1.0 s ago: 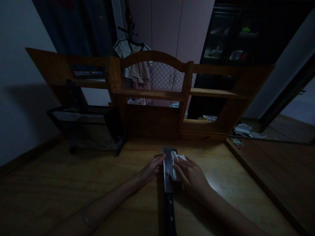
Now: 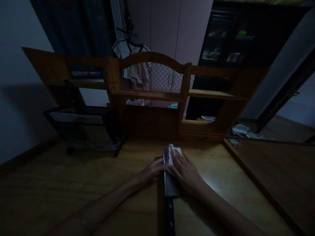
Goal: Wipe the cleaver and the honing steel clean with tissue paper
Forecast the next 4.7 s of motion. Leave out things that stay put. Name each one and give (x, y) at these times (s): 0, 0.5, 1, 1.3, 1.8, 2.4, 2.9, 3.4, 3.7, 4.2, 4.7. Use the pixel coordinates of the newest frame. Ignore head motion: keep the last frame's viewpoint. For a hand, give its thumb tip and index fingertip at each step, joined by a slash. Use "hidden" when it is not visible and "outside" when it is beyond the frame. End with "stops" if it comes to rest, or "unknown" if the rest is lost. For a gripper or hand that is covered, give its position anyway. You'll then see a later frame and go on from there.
steel cleaver with black handle: (170, 187) (173, 200) (172, 192) (168, 182) (167, 183) (167, 181) (167, 181) (166, 176) stops
white tissue paper: (175, 158) (168, 160) (177, 157) (175, 163) (167, 168) (174, 170) (167, 170) (178, 167) (166, 167) (173, 168) (164, 167)
left hand: (168, 164)/(173, 159) (171, 184)/(176, 175) (170, 178)/(176, 164) (165, 159)/(169, 160) (161, 152)/(170, 158) (161, 152)/(170, 156) (159, 152)/(169, 157) (158, 151)/(166, 153) stops
right hand: (171, 168)/(171, 152) (167, 176)/(165, 155) (174, 166)/(175, 150) (170, 173)/(170, 156) (167, 184)/(163, 163) (165, 187)/(166, 171) (164, 192)/(162, 165) (168, 178)/(169, 163) (165, 190)/(163, 164) (170, 181)/(166, 170) (165, 193)/(162, 165)

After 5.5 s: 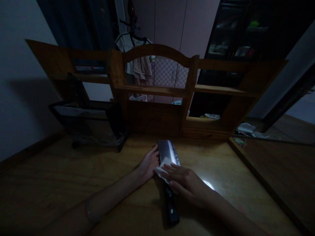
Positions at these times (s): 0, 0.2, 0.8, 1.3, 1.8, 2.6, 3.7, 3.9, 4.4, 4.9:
white tissue paper: (164, 169) (168, 172) (181, 167) (167, 165) (164, 167) (174, 169) (183, 168) (180, 164) (169, 162) (169, 159)
right hand: (172, 184)/(160, 170) (174, 180)/(163, 172) (177, 172)/(178, 174) (172, 183)/(164, 166) (171, 186)/(161, 169) (177, 176)/(174, 179) (184, 168)/(189, 178) (182, 168)/(179, 171) (176, 179)/(165, 166) (173, 179)/(167, 160)

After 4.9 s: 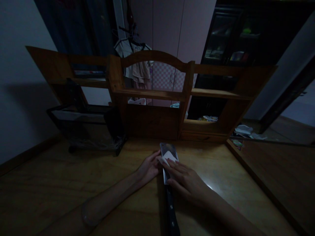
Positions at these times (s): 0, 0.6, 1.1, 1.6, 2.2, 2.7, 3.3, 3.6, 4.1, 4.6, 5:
steel cleaver with black handle: (168, 177) (169, 180) (169, 184) (169, 185) (170, 185) (171, 189) (172, 195) (173, 197) (174, 197) (172, 188) (172, 186)
white tissue paper: (167, 162) (167, 169) (172, 160) (178, 162) (167, 164) (176, 158) (171, 160) (171, 159) (178, 158) (180, 159) (169, 162)
right hand: (171, 183)/(164, 164) (172, 185)/(164, 171) (172, 178)/(168, 159) (176, 173)/(171, 160) (169, 184)/(163, 163) (173, 172)/(172, 154) (171, 177)/(169, 157) (171, 176)/(169, 156) (175, 169)/(176, 152) (174, 171)/(175, 153) (168, 183)/(166, 159)

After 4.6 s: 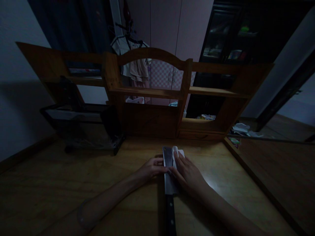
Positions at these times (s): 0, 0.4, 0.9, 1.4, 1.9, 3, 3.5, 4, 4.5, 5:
steel cleaver with black handle: (170, 186) (170, 184) (169, 181) (168, 180) (168, 179) stops
white tissue paper: (178, 157) (167, 161) (177, 160) (165, 164) (179, 162) (177, 168) (162, 176) (182, 169) (161, 173) (179, 170)
left hand: (169, 168)/(173, 163) (161, 154)/(169, 160) (158, 150)/(167, 159) (158, 150)/(165, 157) (156, 149)/(166, 155) (155, 150)/(165, 155) (155, 150)/(164, 155) (156, 150)/(164, 154) (156, 151)/(163, 154) (156, 151)/(161, 153)
right hand: (172, 169)/(173, 151) (166, 181)/(164, 158) (170, 172)/(170, 158) (165, 186)/(162, 160) (170, 173)/(173, 158) (167, 186)/(169, 165) (163, 200)/(159, 172) (168, 181)/(173, 174) (164, 203)/(159, 173) (172, 184)/(176, 180)

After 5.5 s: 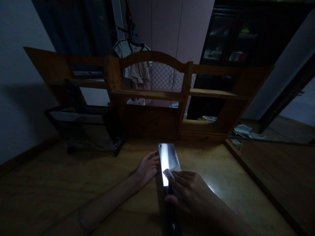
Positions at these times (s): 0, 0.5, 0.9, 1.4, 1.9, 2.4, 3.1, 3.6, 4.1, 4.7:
white tissue paper: (169, 174) (164, 171) (167, 178) (174, 174) (181, 170) (164, 169) (167, 181) (167, 181) (170, 180) (179, 177)
left hand: (157, 152)/(162, 154) (158, 153)/(162, 156) (158, 153)/(162, 156) (158, 154)/(163, 156) (158, 154)/(162, 155) (158, 154)/(163, 156) (159, 154)/(162, 157) (164, 161)/(167, 158) (165, 164)/(169, 159) (166, 163)/(168, 158)
right hand: (169, 200)/(167, 177) (169, 198)/(161, 174) (174, 187)/(167, 191) unknown

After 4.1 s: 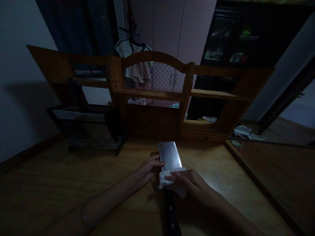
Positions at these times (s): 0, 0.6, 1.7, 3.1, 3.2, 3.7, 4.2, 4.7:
white tissue paper: (171, 180) (180, 176) (183, 179) (166, 179) (168, 181) (177, 174) (162, 169) (166, 166)
left hand: (166, 163)/(169, 158) (167, 163)/(169, 158) (166, 163)/(170, 157) (159, 161)/(164, 157) (159, 161)/(163, 158) (159, 162)/(162, 159) (160, 160)/(165, 157) (160, 159)/(165, 156)
right hand: (180, 174)/(168, 186) (186, 164)/(177, 178) (186, 159)/(186, 184) (175, 180)/(165, 172) (176, 178)/(166, 173) (182, 164)/(173, 166) (172, 183)/(163, 167) (173, 178)/(164, 163)

